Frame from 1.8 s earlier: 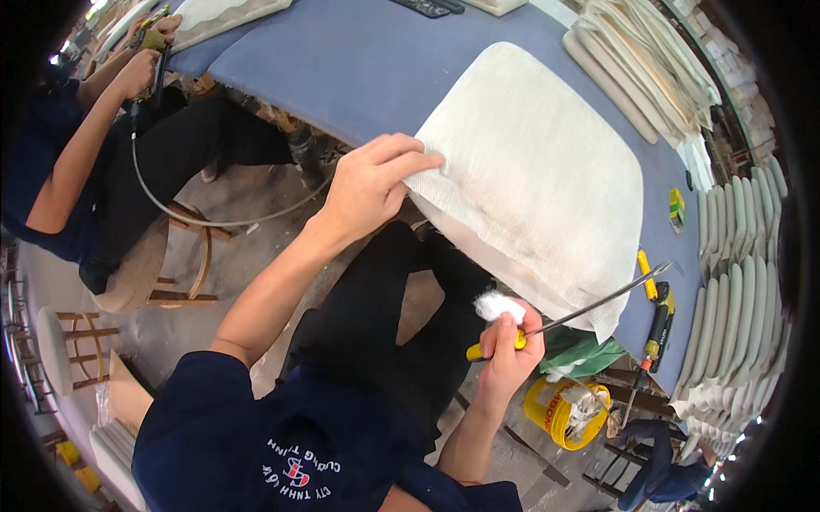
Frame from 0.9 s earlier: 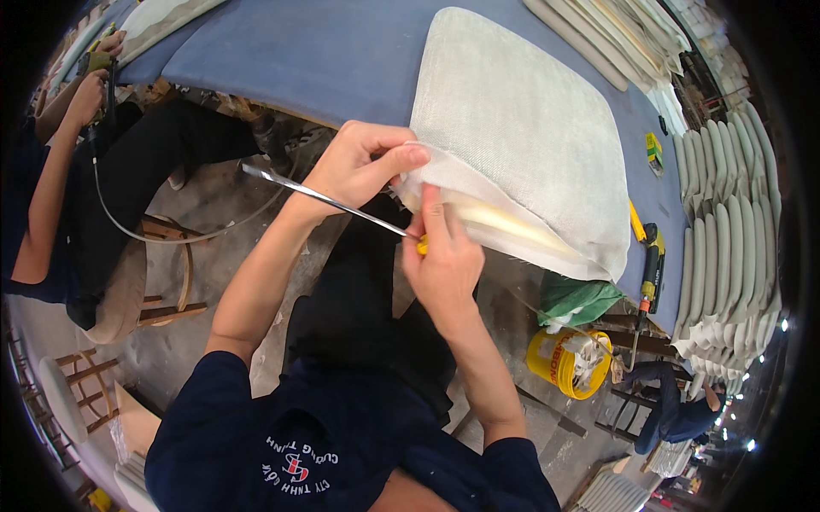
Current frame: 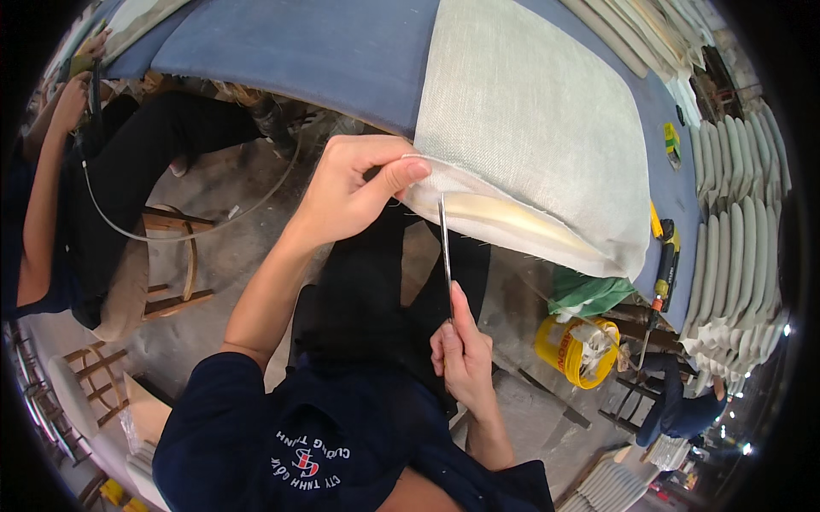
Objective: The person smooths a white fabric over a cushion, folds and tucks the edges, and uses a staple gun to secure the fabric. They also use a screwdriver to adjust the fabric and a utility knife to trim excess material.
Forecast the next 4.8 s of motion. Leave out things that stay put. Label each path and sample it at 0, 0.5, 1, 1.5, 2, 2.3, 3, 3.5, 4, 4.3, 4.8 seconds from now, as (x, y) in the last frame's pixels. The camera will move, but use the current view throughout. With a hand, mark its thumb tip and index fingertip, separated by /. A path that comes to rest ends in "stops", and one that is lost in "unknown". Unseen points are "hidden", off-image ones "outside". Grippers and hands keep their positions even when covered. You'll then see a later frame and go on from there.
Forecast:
cushion covered in white fabric: (532, 134) (515, 123) (510, 120) (508, 115) (507, 107) (502, 115) (510, 116) (516, 115) (525, 118) (539, 116) (601, 158)
long screwdriver with yellow and blue handle: (448, 282) (458, 302) (506, 298) (471, 305) (471, 297) (483, 316) (461, 312) (486, 314) (470, 310) (473, 305) (548, 333)
left hand: (424, 165)/(416, 177) (422, 225)/(424, 203) (445, 249)/(446, 218) (429, 257)/(437, 224) (418, 241)/(432, 205) (402, 201)/(416, 140) (401, 216)/(425, 141) (408, 190)/(427, 137) (415, 187)/(417, 142) (420, 183)/(418, 136) (427, 196)/(425, 153)
right hand: (446, 330)/(451, 283) (452, 320)/(457, 268) (497, 290)/(487, 240) (467, 307)/(479, 259) (465, 298)/(478, 244) (480, 321)/(478, 266) (455, 313)/(460, 264) (484, 317)/(478, 266) (461, 305)/(456, 256) (470, 296)/(456, 259) (538, 345)/(537, 328)

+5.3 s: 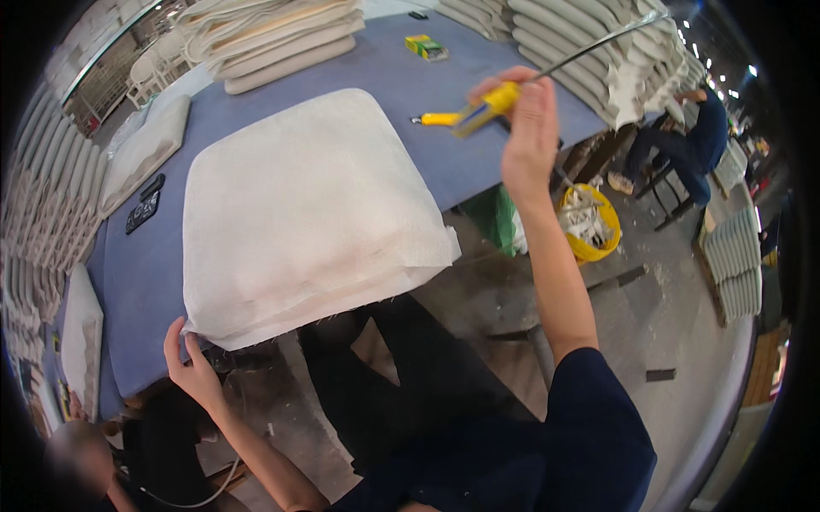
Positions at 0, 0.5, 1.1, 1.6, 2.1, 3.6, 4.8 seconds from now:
cushion covered in white fabric: (311, 215) (331, 206) (356, 194) (370, 195) (359, 209) (363, 202) (413, 171)
long screwdriver with yellow and blue handle: (545, 74) (497, 137) (528, 167) (456, 131) (432, 105) (444, 106) (444, 106)
left hand: (186, 335)/(179, 323) (418, 251)/(437, 213) (422, 249)/(445, 230) (408, 249)/(425, 224) (417, 222)/(412, 212) (403, 245)/(435, 210) (414, 244)/(438, 201)
right hand: (522, 85)/(501, 77) (468, 138)/(456, 137) (513, 154)/(511, 149) (450, 148)/(456, 133) (451, 134)/(451, 123) (435, 250)/(446, 233) (423, 245)/(438, 228)

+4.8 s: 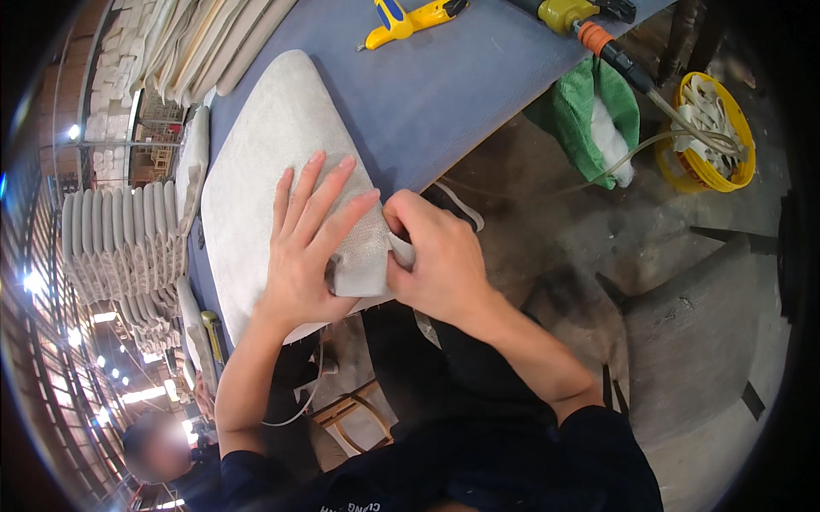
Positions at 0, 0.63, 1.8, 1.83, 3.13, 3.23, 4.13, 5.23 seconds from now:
cushion covered in white fabric: (284, 198) (287, 193) (298, 185) (299, 184) (258, 220) (264, 216) (282, 206) (257, 235)
yellow and black pneumatic staple gun: (570, 13) (570, 13) hidden hidden outside (560, 120) (466, 265) outside
left hand: (363, 260)/(377, 194) (366, 251)/(385, 205) (381, 251)/(338, 187) (379, 257)/(340, 192) (391, 191)/(393, 161) (389, 196)/(396, 165) (379, 200)/(402, 173) (341, 191)/(371, 149)
right hand: (385, 252)/(396, 228) (407, 239)/(413, 225) (376, 289)/(383, 278) (374, 289)/(381, 277) (515, 1)/outside (520, 123)/(560, 63) (438, 275)/(443, 244) (400, 206)/(402, 220)

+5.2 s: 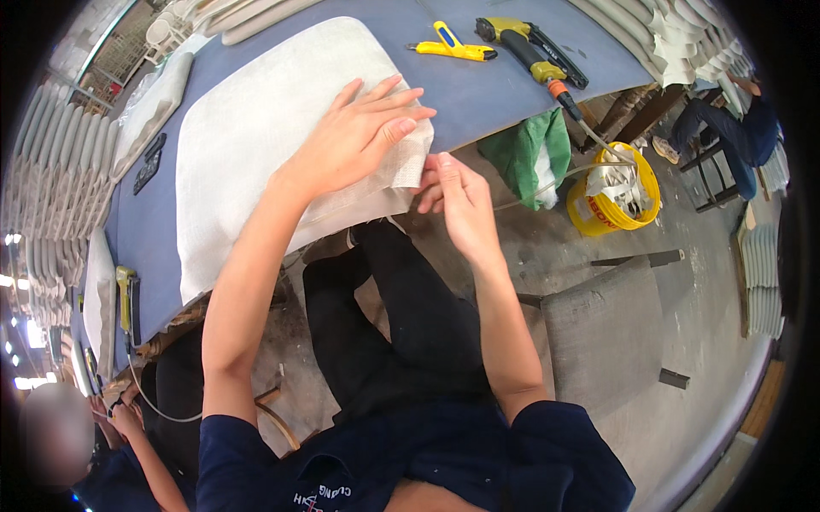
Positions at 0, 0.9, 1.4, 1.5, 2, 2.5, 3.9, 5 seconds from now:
cushion covered in white fabric: (284, 147) (316, 123) (330, 114) (330, 113) (326, 113) (316, 121) (320, 131) (300, 137)
yellow and black pneumatic staple gun: (528, 51) (528, 51) (528, 51) (528, 51) (528, 51) (528, 51) (465, 233) (473, 192)
left hand: (410, 125)/(420, 113) (422, 133)/(419, 135) (404, 151)/(422, 121) (405, 155)/(423, 126) (411, 152)/(423, 130) (415, 158)/(426, 133) (407, 165)/(431, 130) (408, 150)/(427, 121)
right hand: (438, 153)/(419, 173) (417, 174)/(415, 191) (410, 178)/(416, 197) (409, 178)/(417, 200) (413, 184)/(428, 212) (424, 172)/(439, 193) (431, 233)/(441, 222) (449, 209)/(456, 185)

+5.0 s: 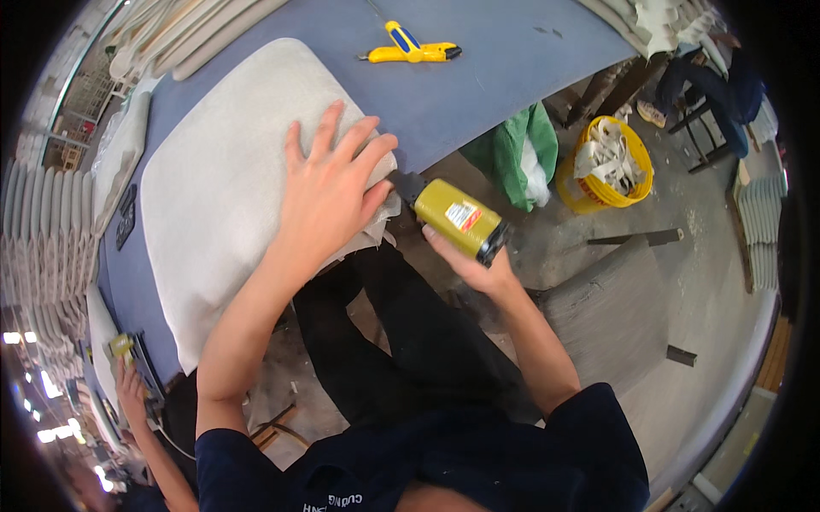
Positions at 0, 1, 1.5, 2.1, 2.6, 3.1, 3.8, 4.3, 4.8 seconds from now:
cushion covered in white fabric: (254, 192) (254, 196) (259, 199) (270, 216) (275, 218) (268, 221) stops
long screwdriver with yellow and blue handle: (393, 28) (433, 3) (506, 191) (485, 189) (482, 216) (460, 195) (357, 113) (402, 128) (406, 132)
yellow and black pneumatic staple gun: (451, 215) (457, 39) stops
left hand: (373, 182)/(388, 147) (268, 126)/(264, 99) (272, 126)/(269, 99) (273, 118)/(271, 96) (269, 117)/(270, 97) (266, 123)/(268, 100) (268, 124)/(270, 103) (267, 126)/(271, 110) (269, 124)/(272, 110)
right hand: (427, 238)/(432, 211) (426, 33)/(436, 15) (527, 171)/(519, 155) (509, 263)/(501, 232) (558, 248)/(542, 204) (571, 205)/(526, 169) (419, 12)/(366, 39) (507, 38)/(429, 48) (501, 56)/(435, 55)

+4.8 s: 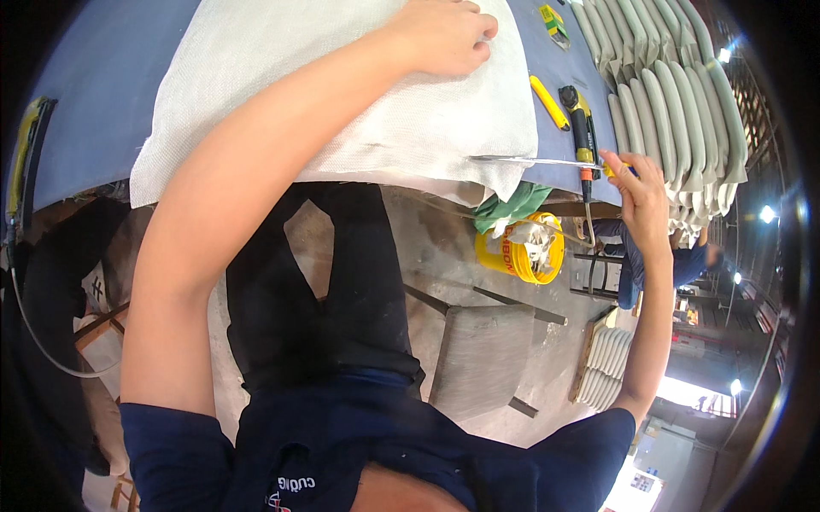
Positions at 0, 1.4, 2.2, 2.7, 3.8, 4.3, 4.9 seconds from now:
cushion covered in white fabric: (348, 87) (347, 94) (341, 100) (341, 101) (344, 101) (342, 92) (364, 66)
long screwdriver with yellow and blue handle: (557, 161) (570, 170) (564, 168) (565, 166) (578, 169) (563, 161) (495, 125)
right hand: (620, 180)/(605, 151) (631, 194)/(626, 169) (622, 191)/(623, 168) (624, 187)/(623, 163) (635, 190)/(631, 160) (628, 176)/(623, 144) (549, 116)/(534, 99)

